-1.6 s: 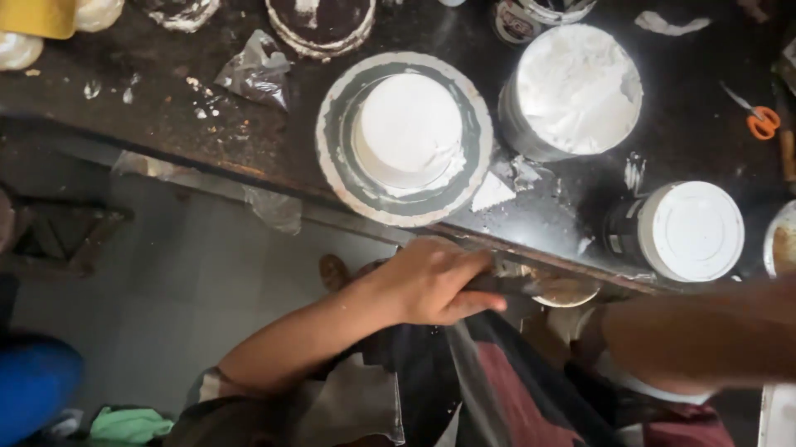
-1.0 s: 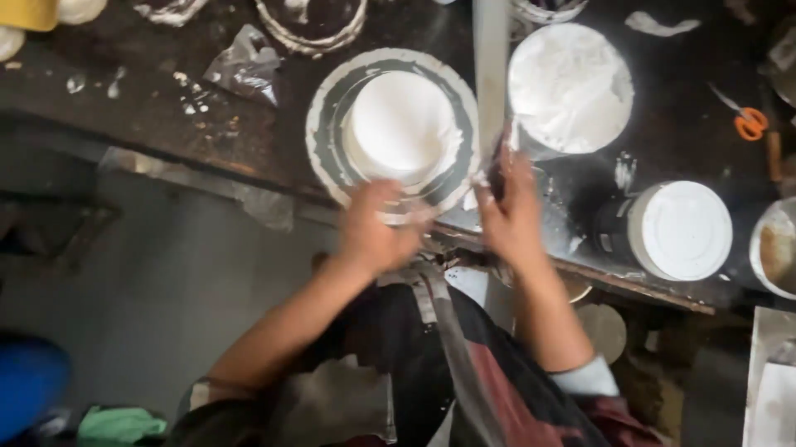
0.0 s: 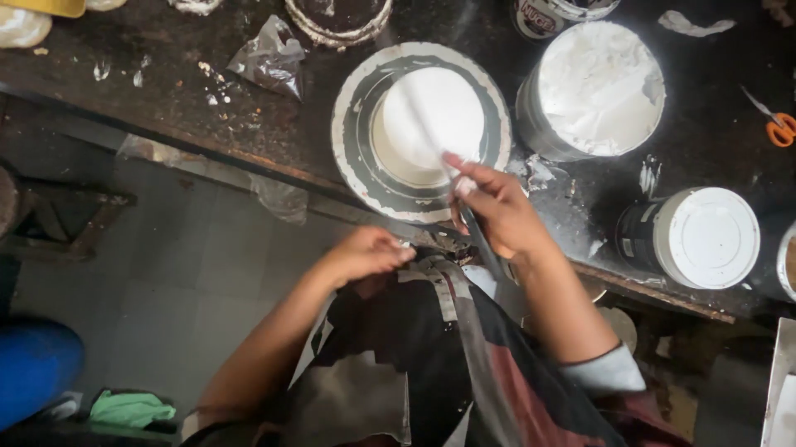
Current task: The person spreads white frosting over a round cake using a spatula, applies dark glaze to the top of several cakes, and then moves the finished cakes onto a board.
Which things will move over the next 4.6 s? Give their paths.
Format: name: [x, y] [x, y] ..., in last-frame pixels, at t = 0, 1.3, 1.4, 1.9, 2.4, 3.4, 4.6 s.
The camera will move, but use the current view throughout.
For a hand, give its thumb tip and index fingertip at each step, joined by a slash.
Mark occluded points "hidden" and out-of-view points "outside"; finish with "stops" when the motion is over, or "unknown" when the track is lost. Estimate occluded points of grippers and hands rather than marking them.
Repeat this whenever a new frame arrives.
long metal spatula with black handle: [445, 168] [511, 142] [501, 136] [462, 130] [496, 131] [516, 133] [517, 150]
round grey cake turntable: [420, 134] [415, 139] [414, 137] [423, 138] [411, 139] [407, 141] [417, 42]
round white frosted cake: [429, 122] [425, 127] [424, 124] [431, 126] [419, 128] [414, 127] [419, 23]
left hand: [410, 248]/[407, 234] [367, 204]/[343, 180] [369, 207]/[338, 176] [381, 209]/[350, 179] [455, 245]/[467, 240] [351, 191]/[344, 178] [453, 256]/[457, 257]
right hand: [455, 191]/[445, 185] [518, 190]/[523, 176] [509, 183]/[515, 169] [484, 189]/[489, 172] [473, 189]/[470, 188] [524, 191]/[531, 171] [479, 199]/[479, 191]

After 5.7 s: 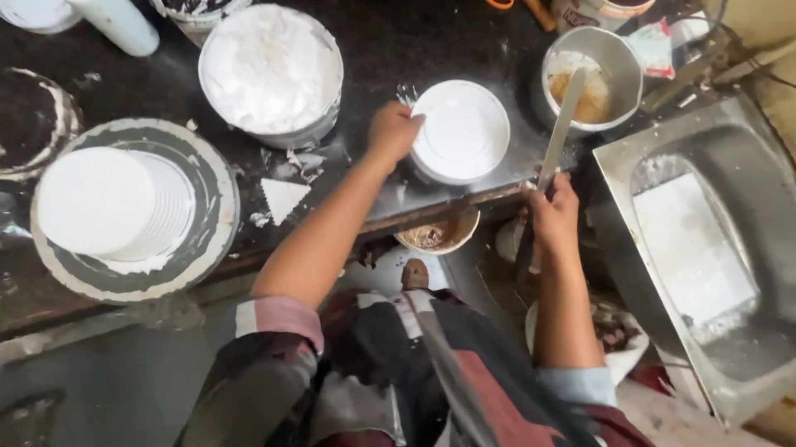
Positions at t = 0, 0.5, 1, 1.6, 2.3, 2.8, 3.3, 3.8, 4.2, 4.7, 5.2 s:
long metal spatula with black handle: [552, 155] [510, 168] [511, 174] [518, 165] [527, 164] [530, 159] [529, 173] [534, 174] [506, 167] [489, 157] [557, 180]
round white tub lid: [460, 129] [447, 145] [434, 144] [428, 142] [432, 128] [448, 123] [450, 128] [413, 128] [416, 130] [437, 129] [489, 82]
left hand: [427, 121]/[414, 126] [447, 77]/[424, 107] [486, 77]/[446, 97] [516, 99]/[477, 113] [410, 43]/[402, 92] [393, 66]/[397, 108] [477, 44]/[452, 74] [409, 110]/[396, 101] [416, 120]/[412, 94] [454, 128]/[454, 92] [464, 116]/[436, 109]
right hand: [526, 192]/[532, 177] [494, 192]/[496, 177] [494, 192]/[496, 180] [499, 186]/[502, 176] [508, 186]/[511, 170] [510, 185]/[512, 171] [512, 194]/[513, 187] [514, 195]/[515, 186] [490, 192]/[492, 184] [468, 165]/[468, 164] [539, 198]/[540, 196]

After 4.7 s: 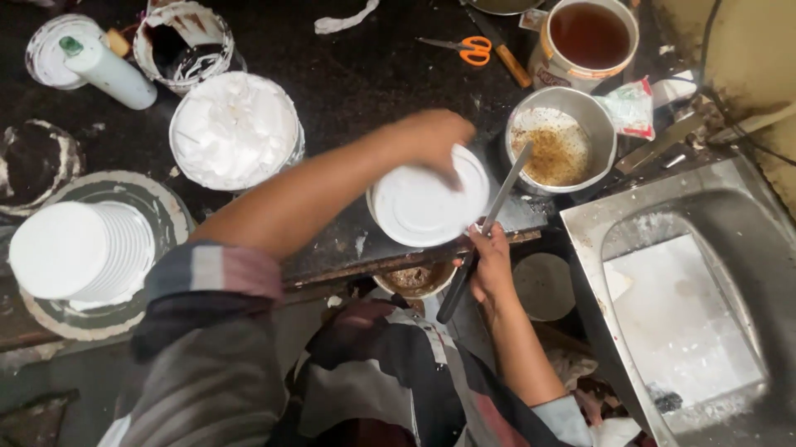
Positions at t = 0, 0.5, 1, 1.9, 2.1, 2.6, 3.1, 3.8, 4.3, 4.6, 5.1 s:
long metal spatula with black handle: [493, 217] [569, 246] [584, 248] [478, 278] [294, 382] outside outside outside [141, 228] [258, 121] [378, 111]
round white tub lid: [430, 195] [447, 204] [451, 67] outside stops
left hand: [455, 186]/[461, 146] [449, 199]/[421, 186] [490, 98]/[473, 65] [366, 329]/[335, 310] [307, 409]/[293, 396] outside outside outside [82, 278]/[124, 295] [184, 167]/[212, 198] [283, 105]/[291, 118]
right hand: [469, 224]/[470, 221] [547, 264]/[549, 260] [577, 269]/[569, 255] [489, 327]/[473, 307] [316, 419]/[302, 396] outside outside [83, 402]/[59, 350] [170, 295]/[184, 247] [233, 171]/[236, 173] [454, 76]/[457, 66]

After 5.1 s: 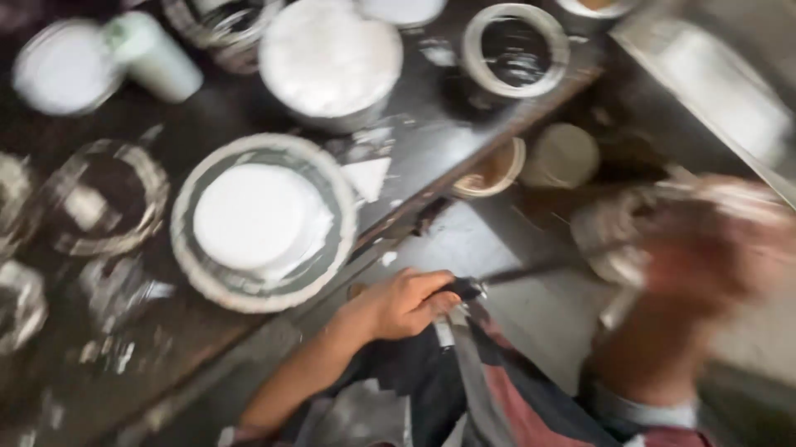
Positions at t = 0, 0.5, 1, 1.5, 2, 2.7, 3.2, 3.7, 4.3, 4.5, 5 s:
long metal spatula with black handle: [535, 271] [468, 152] [510, 177] [559, 139] [559, 49] [619, 49] [664, 17] [533, 93] [511, 99] [504, 111] [492, 128]
round grey cake turntable: [264, 223] [264, 223] [264, 223] [264, 223] [264, 223] [264, 223] [264, 223] [264, 223] [390, 133] [390, 133] [387, 138]
round white frosted cake: [254, 217] [254, 217] [254, 217] [254, 217] [254, 217] [254, 217] [254, 217] [254, 217] [394, 117] [392, 115] [386, 122]
left hand: [449, 302]/[441, 301] [464, 216]/[481, 238] [423, 139]/[389, 108] [405, 107]/[471, 35] [430, 146]/[469, 119] [409, 161]/[450, 137] [394, 206]/[424, 192] [372, 240]/[367, 226] [342, 250]/[359, 217] [391, 243]/[433, 216] [359, 241]/[380, 213]
right hand: [580, 213]/[577, 202] [511, 181]/[484, 162] [550, 198]/[542, 186] [595, 162]/[576, 141] [564, 53]/[575, 65] [633, 58]/[643, 74] [684, 27]/[685, 45] [567, 93]/[579, 103] [565, 95]/[526, 85] [559, 116]/[516, 100] [541, 137]/[519, 120]

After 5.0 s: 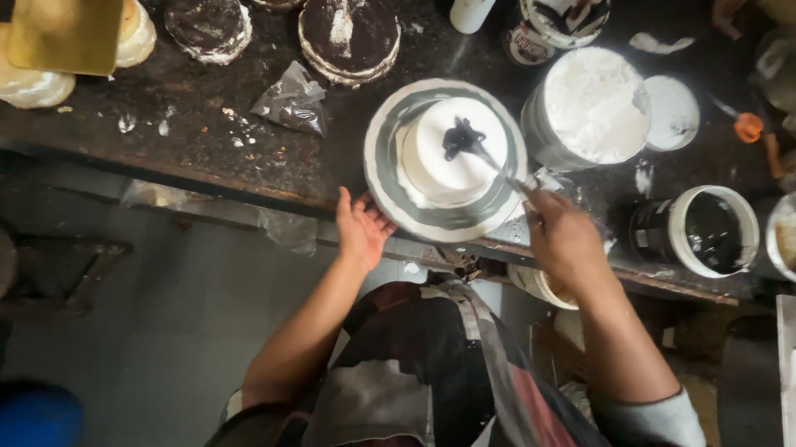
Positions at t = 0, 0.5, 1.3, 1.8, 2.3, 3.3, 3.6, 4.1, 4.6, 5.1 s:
long metal spatula with black handle: [507, 176] [524, 167] [546, 178] [620, 219] [657, 252] [656, 245] [718, 226] [586, 211] [515, 204] [506, 219]
round grey cake turntable: [445, 160] [460, 151] [482, 112] [438, 108] [437, 115] [438, 114] [455, 126] [480, 218] [459, 220] [473, 226]
round white frosted cake: [455, 148] [468, 141] [496, 97] [445, 95] [441, 102] [444, 101] [464, 114] [496, 210] [473, 214] [488, 219]
left hand: [342, 189]/[378, 188] [356, 192]/[392, 192] [339, 192]/[368, 195] [270, 169]/[288, 175] [266, 171]/[295, 169] [275, 171]/[294, 157] [286, 177]/[304, 165] [348, 218]/[381, 224] [353, 231]/[375, 228] [347, 235]/[362, 229]
right hand: [540, 214]/[533, 186] [545, 209]/[543, 184] [557, 195]/[538, 194] [610, 248]/[617, 233] [660, 262]/[656, 262] [661, 257]/[660, 269] [720, 242]/[715, 252] [598, 245]/[601, 232] [543, 238]/[541, 218] [508, 230]/[507, 232]

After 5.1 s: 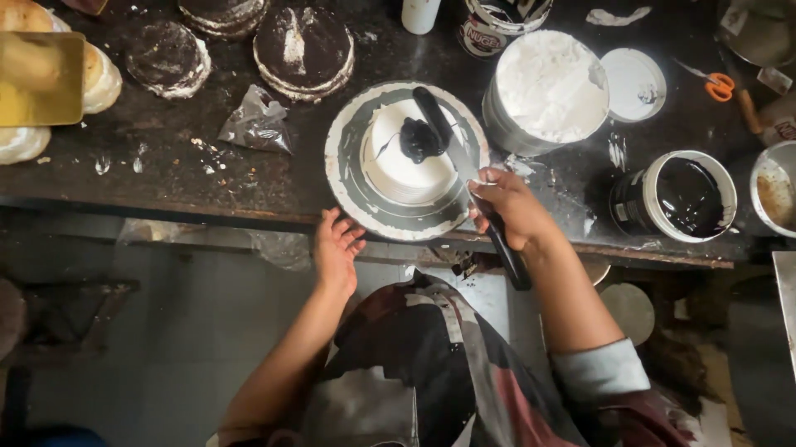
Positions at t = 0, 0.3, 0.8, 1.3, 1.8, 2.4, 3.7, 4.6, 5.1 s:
long metal spatula with black handle: [470, 174] [494, 177] [677, 176] [659, 230] [590, 199] [493, 168] [483, 172] [485, 176] [484, 180]
round grey cake turntable: [407, 161] [401, 161] [362, 149] [346, 144] [397, 143] [429, 154] stops
round white frosted cake: [413, 149] [407, 148] [361, 138] [344, 133] [400, 133] [435, 142] stops
left hand: [325, 214]/[341, 207] [327, 213]/[342, 208] [279, 196]/[295, 189] [261, 181]/[277, 173] [339, 197]/[350, 196] [403, 239]/[402, 230] [378, 234]/[378, 222] stops
right hand: [473, 184]/[473, 186] [498, 184]/[494, 185] [669, 219]/[682, 193] [653, 250]/[649, 243] [589, 232]/[588, 201] [519, 201]/[514, 182] [515, 208]/[513, 195] [511, 211]/[501, 187] [508, 215]/[500, 192]

